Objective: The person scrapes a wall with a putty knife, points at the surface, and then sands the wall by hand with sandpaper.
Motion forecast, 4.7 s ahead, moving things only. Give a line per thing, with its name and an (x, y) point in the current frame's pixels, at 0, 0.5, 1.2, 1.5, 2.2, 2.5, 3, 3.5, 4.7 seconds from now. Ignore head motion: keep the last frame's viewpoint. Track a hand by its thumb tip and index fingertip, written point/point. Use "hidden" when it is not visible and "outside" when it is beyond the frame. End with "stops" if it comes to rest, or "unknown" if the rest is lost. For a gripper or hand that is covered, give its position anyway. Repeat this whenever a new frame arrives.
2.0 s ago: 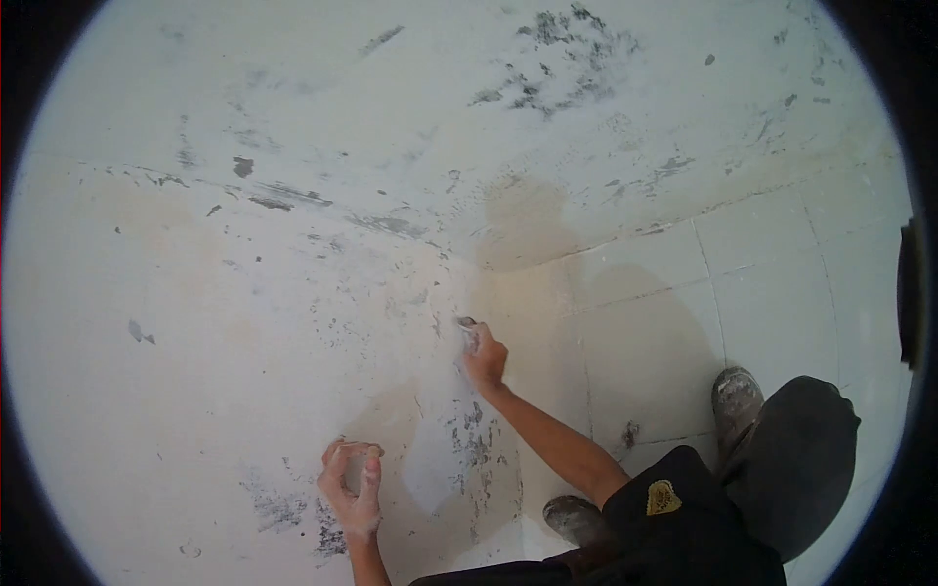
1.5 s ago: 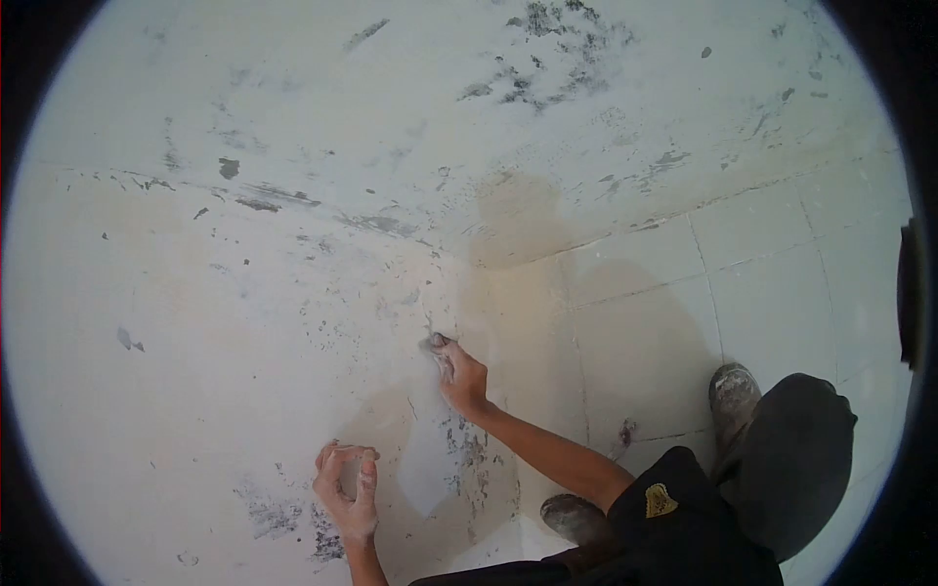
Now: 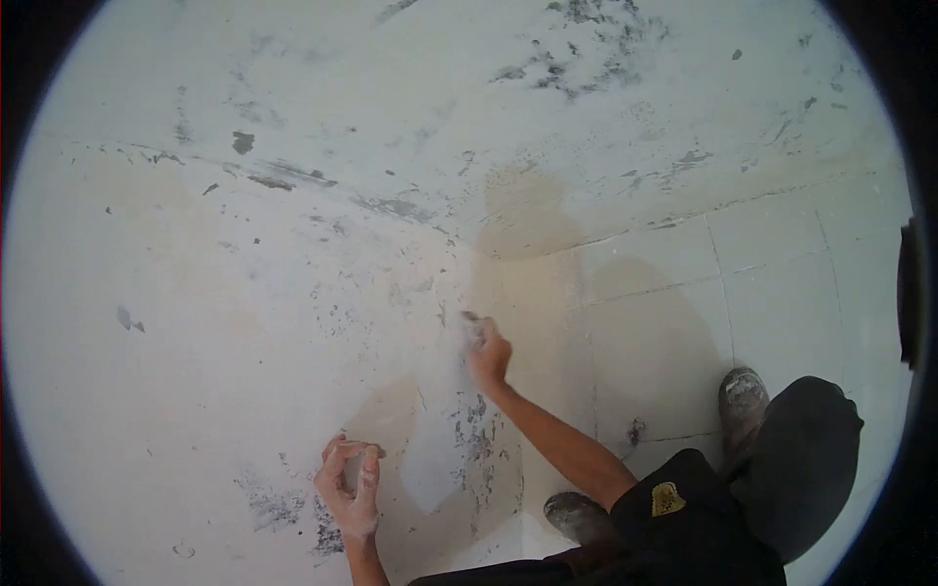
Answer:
folded gray sandpaper: (471, 325) (446, 334) (473, 338) (444, 348) (427, 349) (424, 365) (437, 330) (412, 373) (381, 388)
left hand: (379, 454)/(376, 454) (376, 450)/(376, 449) (373, 451)/(374, 453) (378, 450)/(378, 450) (376, 449)/(377, 450) (377, 449)/(377, 450) (374, 452)/(375, 453) (375, 451)/(377, 449) (400, 479)/(374, 503)
right hand: (478, 343)/(471, 325) (466, 352)/(457, 333) (480, 358)/(474, 340) (446, 371)/(431, 357) (442, 363)/(429, 348) (446, 367)/(431, 357) (443, 359)/(436, 343) (434, 374)/(417, 360) (407, 393)/(391, 382)

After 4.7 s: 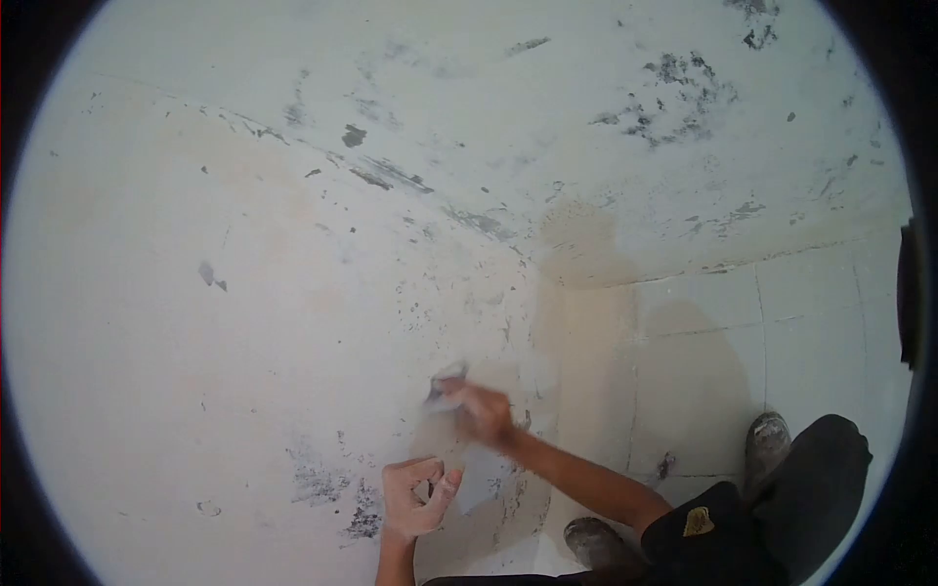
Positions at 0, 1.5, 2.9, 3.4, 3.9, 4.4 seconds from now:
folded gray sandpaper: (444, 387) (445, 362) (434, 473) (481, 401) (466, 425) (460, 410)
left hand: (459, 468)/(426, 490) (366, 501)/(367, 530) (349, 518)/(364, 536) (363, 516)/(373, 536) (389, 499)/(395, 523) (397, 487)/(402, 512)
right hand: (467, 396)/(455, 383) (440, 395)/(441, 388) (452, 470)/(445, 462) (485, 430)/(473, 420) (487, 432)/(474, 423) (486, 417)/(470, 409)

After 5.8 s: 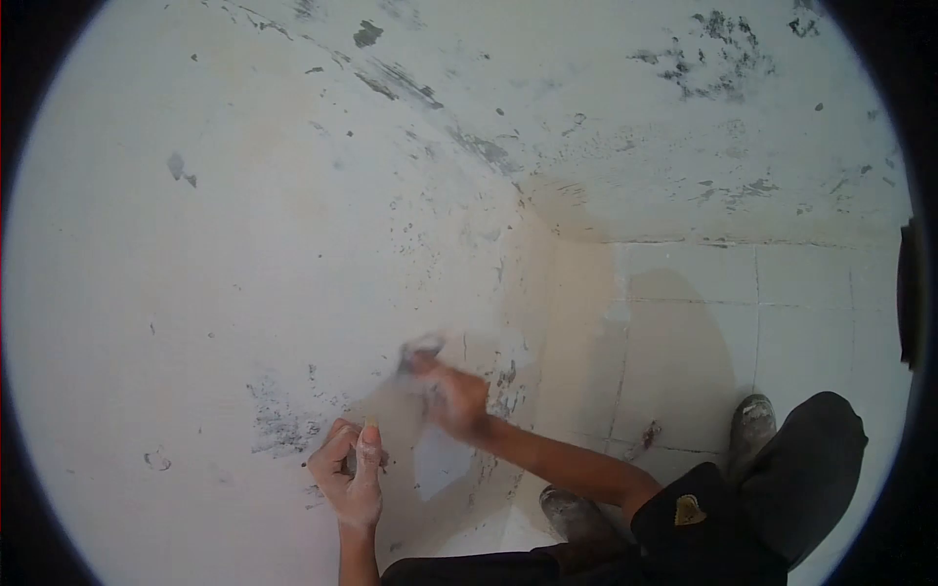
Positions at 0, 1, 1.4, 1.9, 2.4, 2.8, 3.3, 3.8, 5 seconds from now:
folded gray sandpaper: (419, 357) (450, 267) (430, 265) (377, 349) (430, 224) (486, 194) (489, 190) (521, 203) (483, 170)
left hand: (372, 424)/(374, 461) (363, 421)/(367, 463) (362, 422)/(364, 464) (367, 420)/(368, 462) (402, 388)/(397, 426) (411, 366)/(408, 402) stops
right hand: (449, 366)/(437, 351) (463, 299)/(449, 278) (440, 297)/(432, 280) (407, 349)/(392, 342) (461, 246)/(454, 222) (489, 222)/(493, 197) (494, 217)/(499, 191) (513, 225)/(520, 203) (490, 199)/(480, 162)

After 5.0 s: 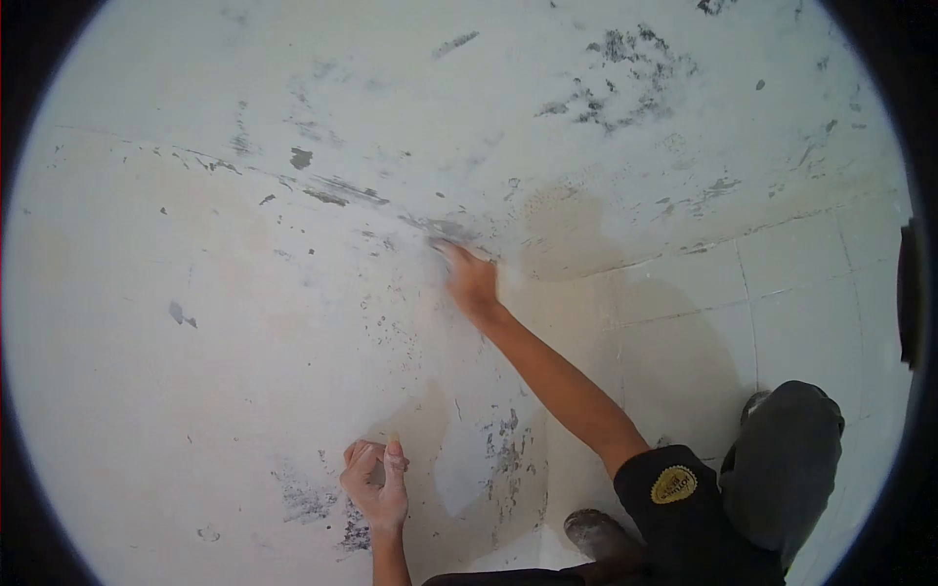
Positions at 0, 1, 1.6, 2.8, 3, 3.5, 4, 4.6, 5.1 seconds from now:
folded gray sandpaper: (443, 246) (521, 291) (465, 272) (523, 285) (477, 294) (484, 296) (507, 276) (460, 270) (480, 280)
right hand: (455, 271)/(438, 240) (521, 301)/(517, 284) (486, 293)/(473, 268) (523, 295)/(519, 279) (496, 311)/(481, 290) (496, 314)/(484, 290) (504, 297)/(502, 272) (477, 292)/(467, 265) (496, 297)/(486, 270)

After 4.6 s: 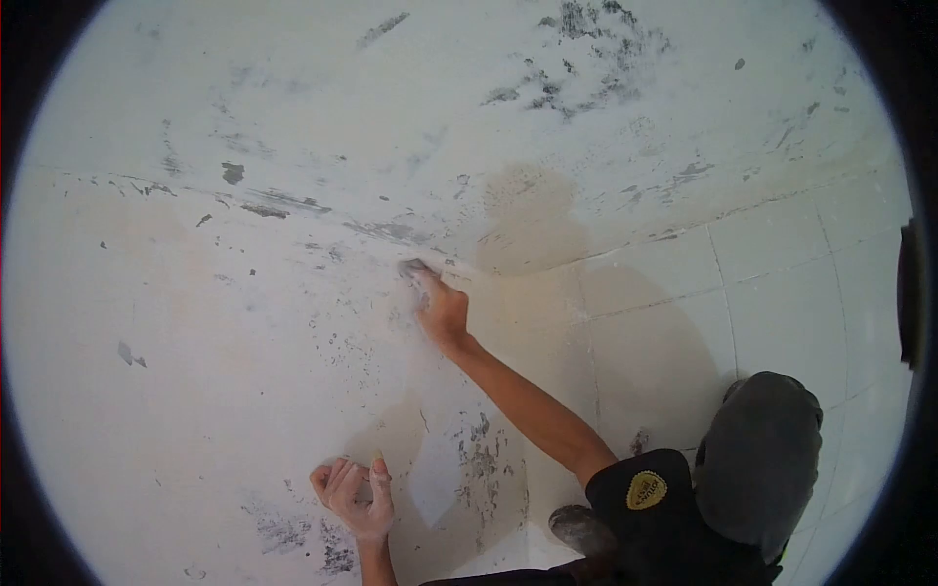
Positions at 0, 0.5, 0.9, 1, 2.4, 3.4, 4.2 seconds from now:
folded gray sandpaper: (415, 274) (437, 282) (448, 287) (466, 293) (394, 333) (449, 367) (455, 402)
left hand: (376, 460)/(376, 489) (379, 464)/(373, 489) (379, 463)/(372, 487) (378, 464)/(373, 489) (382, 461)/(378, 487) (370, 468)/(374, 493) (392, 411)/(361, 388)
right hand: (434, 296)/(421, 269) (455, 299)/(442, 272) (459, 304)/(449, 276) (462, 308)/(454, 280) (422, 357)/(405, 331) (452, 388)/(446, 367) (476, 408)/(457, 389)

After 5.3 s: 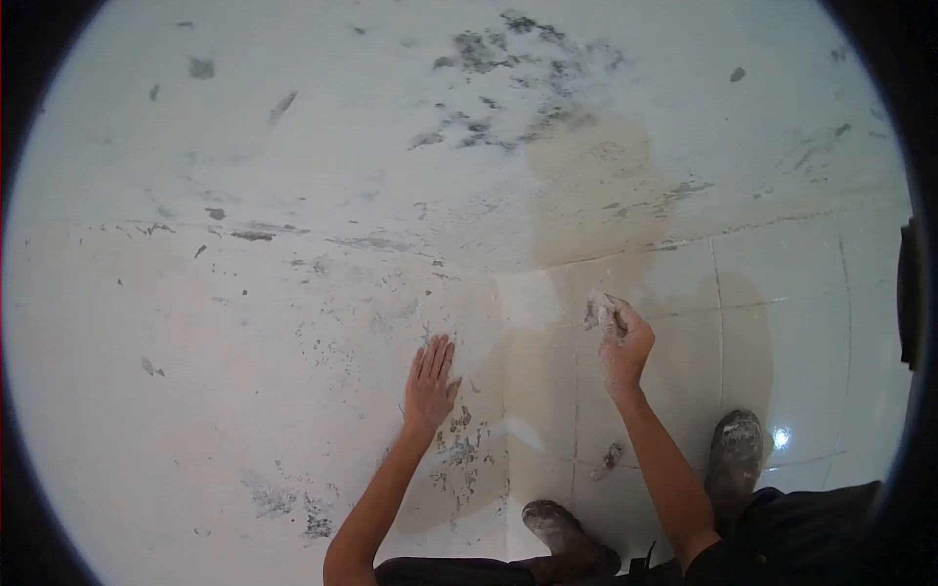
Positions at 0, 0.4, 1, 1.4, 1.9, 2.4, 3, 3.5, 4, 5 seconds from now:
folded gray sandpaper: (602, 315) (613, 311) (630, 305) (608, 316) (559, 346) (549, 347) (565, 342) (531, 368) (391, 401) (383, 414)
left hand: (461, 380)/(451, 342) (429, 316)/(421, 278) (470, 309)/(447, 273) (418, 324)/(413, 289) (252, 294)/(230, 252) (205, 301)/(168, 264) (456, 437)/(450, 405) (444, 499)/(436, 471) (393, 541)/(389, 526) (372, 569)/(370, 556)
right hand: (606, 311)/(604, 298) (616, 307)/(614, 293) (634, 301)/(631, 288) (614, 310)/(608, 300) (563, 334)/(550, 329) (549, 336)/(547, 330) (564, 327)/(559, 319) (523, 355)/(524, 362) (394, 413)/(384, 393) (405, 425)/(397, 409)

